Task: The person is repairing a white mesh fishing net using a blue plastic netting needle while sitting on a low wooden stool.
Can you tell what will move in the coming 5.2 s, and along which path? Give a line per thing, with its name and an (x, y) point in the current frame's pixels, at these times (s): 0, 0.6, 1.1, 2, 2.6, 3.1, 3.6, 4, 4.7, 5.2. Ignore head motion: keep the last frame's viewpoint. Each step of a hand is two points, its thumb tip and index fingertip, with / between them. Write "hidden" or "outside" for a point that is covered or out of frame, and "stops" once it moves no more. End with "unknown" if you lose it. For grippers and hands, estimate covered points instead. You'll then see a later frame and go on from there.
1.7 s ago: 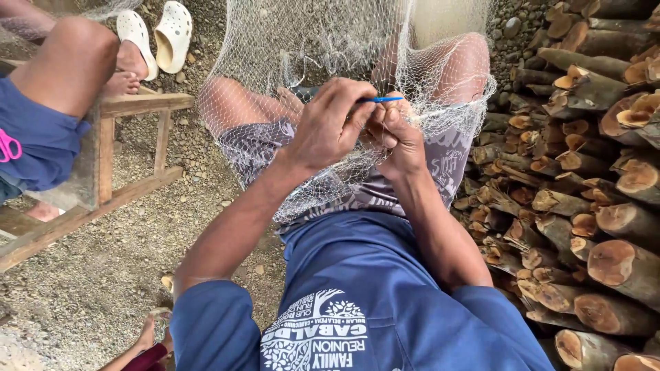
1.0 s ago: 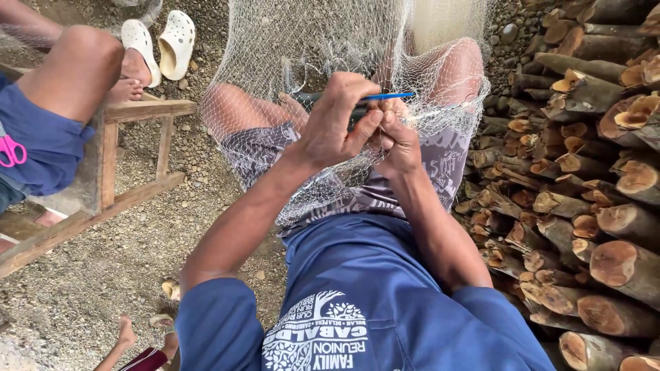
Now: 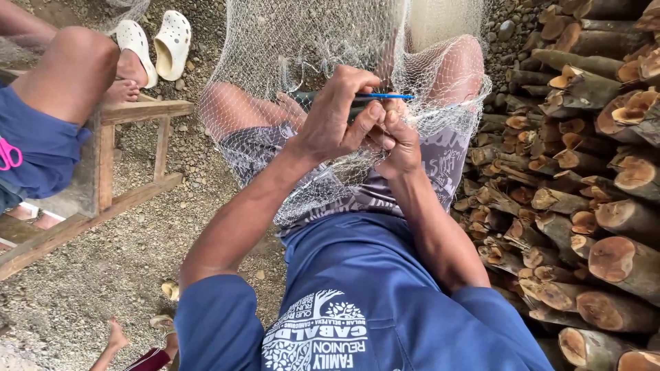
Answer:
blue plastic netting needle: (371, 96) (389, 97) (315, 102) (319, 97) (352, 133) (232, 104) (293, 221) (336, 238) (344, 109) (376, 98)
left hand: (374, 108)/(375, 85) (392, 102)/(397, 85) (332, 109)/(341, 102) (337, 105)/(342, 104) (351, 132)/(359, 125) (245, 115)/(259, 106) (305, 217)/(312, 197) (334, 226)/(352, 203) (339, 115)/(343, 101) (377, 113)/(381, 87)
right hand: (392, 113)/(379, 113) (380, 106)/(371, 100) (376, 105)/(380, 102) (386, 104)/(387, 100) (377, 107)/(382, 105) (382, 109)/(385, 107) (374, 119)/(378, 116) (387, 117)/(392, 111) (392, 114)/(395, 111) (386, 111)/(391, 111)

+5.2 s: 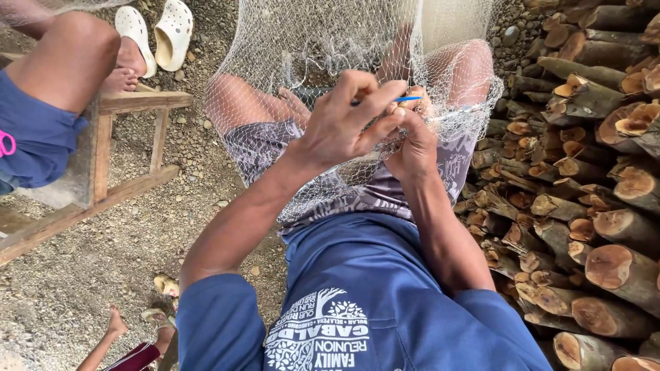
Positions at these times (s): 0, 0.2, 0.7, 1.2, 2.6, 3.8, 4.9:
blue plastic netting needle: (392, 100) (405, 127) (448, 272) (474, 314) (366, 129) (337, 186) (321, 234)
white mesh fishing net: (353, 93) (351, 92) (354, 96) (350, 97) (355, 97) (369, 93) (366, 101)
left hand: (392, 115)/(397, 89) (410, 133)/(419, 122) (443, 271)/(461, 269) (460, 311)/(486, 316) (356, 136)/(361, 110) (337, 188)/(348, 180) (339, 225)/(349, 215)
right hand: (399, 113)/(402, 113) (389, 118)/(397, 117) (390, 108)/(382, 103) (391, 120)/(389, 111) (388, 112)/(383, 111) (399, 106)/(397, 109) (382, 114)/(377, 118)

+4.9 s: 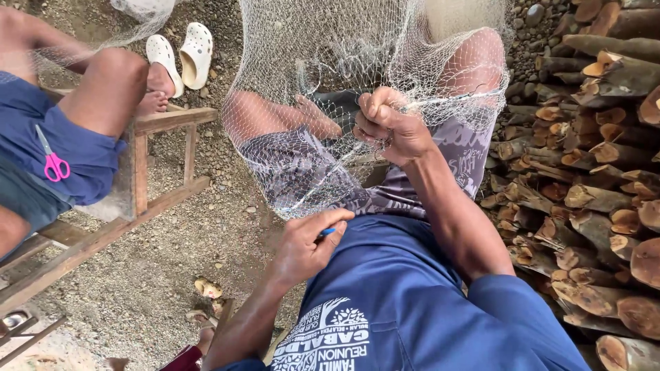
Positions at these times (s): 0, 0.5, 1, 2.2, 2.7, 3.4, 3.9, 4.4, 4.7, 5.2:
blue plastic netting needle: (325, 233) (326, 226) (331, 224) (372, 109) (395, 112) (309, 111) (354, 163) (352, 238) (315, 211) (360, 248)
left hand: (342, 223)/(352, 213) (341, 218)/(350, 211) (341, 217)/(348, 210) (369, 110)/(374, 103) (396, 126)/(406, 99) (337, 122)/(343, 109) (372, 172)/(389, 165) (352, 243)/(370, 234) (334, 209)/(336, 183) (364, 231)/(379, 220)
right hand: (378, 109)/(374, 113) (375, 124)/(370, 127) (379, 129)/(380, 121) (395, 120)/(397, 116) (382, 116)/(387, 114) (375, 106)/(378, 104) (377, 107)/(383, 102) (383, 114)/(389, 108) (381, 118)/(388, 112) (377, 129)/(383, 124)

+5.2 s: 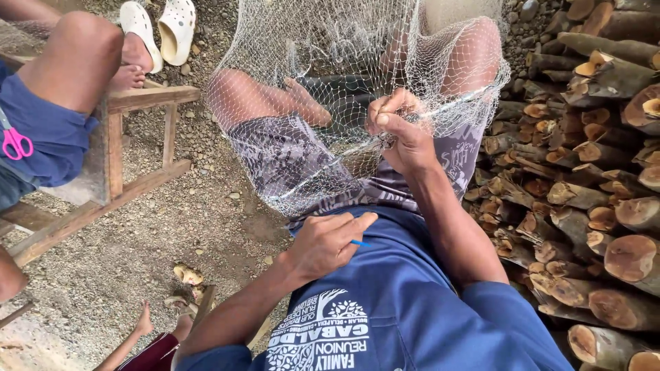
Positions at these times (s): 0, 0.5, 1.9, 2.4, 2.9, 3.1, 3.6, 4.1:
blue plastic netting needle: (356, 243) (356, 242) (361, 104) (386, 160) (362, 167) (374, 122) (310, 149) (305, 172)
left hand: (361, 226)/(377, 215) (361, 228)/(374, 218) (364, 114)/(361, 89) (401, 192)/(422, 181) (368, 147)/(370, 133) (374, 130)/(374, 112) (305, 156)/(317, 145) (319, 172)/(323, 149)
right hand: (378, 121)/(384, 117) (393, 127)/(394, 123) (395, 113)/(405, 107) (382, 117)/(391, 110) (386, 111)/(397, 104) stops

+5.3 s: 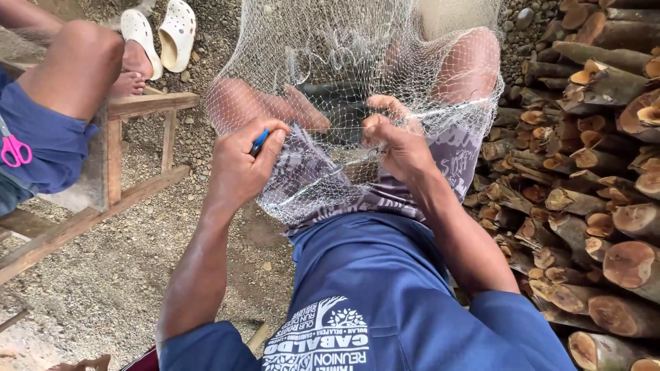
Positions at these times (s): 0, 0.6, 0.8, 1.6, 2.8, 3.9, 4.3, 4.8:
blue plastic netting needle: (258, 143) (266, 113) (267, 91) (269, 128) (279, 146) (265, 139) (286, 153) (349, 116)
white mesh fishing net: (355, 95) (363, 93) (363, 92) (357, 108) (365, 102) (361, 110) (367, 105) (364, 101)
left hand: (277, 135)/(287, 134) (280, 107)/(288, 107) (287, 86)/(298, 90) (286, 123)/(295, 126) (299, 141)/(306, 143) (280, 131)/(288, 135) (306, 148)/(311, 149) (340, 126)/(353, 109)
right hand: (367, 132)/(371, 104) (388, 104)/(391, 102) (397, 104)/(400, 98) (382, 153)/(379, 151) (411, 122)/(408, 119) (385, 154)/(381, 154) (406, 128)/(415, 121) (400, 129)/(408, 121)

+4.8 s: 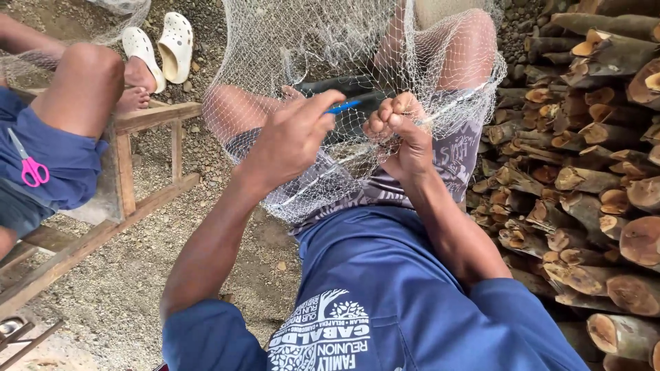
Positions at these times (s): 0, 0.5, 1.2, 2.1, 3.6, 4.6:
blue plastic netting needle: (336, 109) (372, 98) (370, 91) (307, 81) (332, 88) (358, 72)
left hand: (328, 120)/(339, 102) (369, 100)/(375, 89) (390, 100)/(399, 83) (343, 91)/(346, 86) (343, 107)/(357, 101) (364, 75)/(363, 69)
right hand: (392, 117)/(399, 109) (397, 117)/(397, 110) (379, 113)/(374, 98) (374, 108)/(384, 106) (391, 114)/(392, 107) (396, 116)/(400, 111)

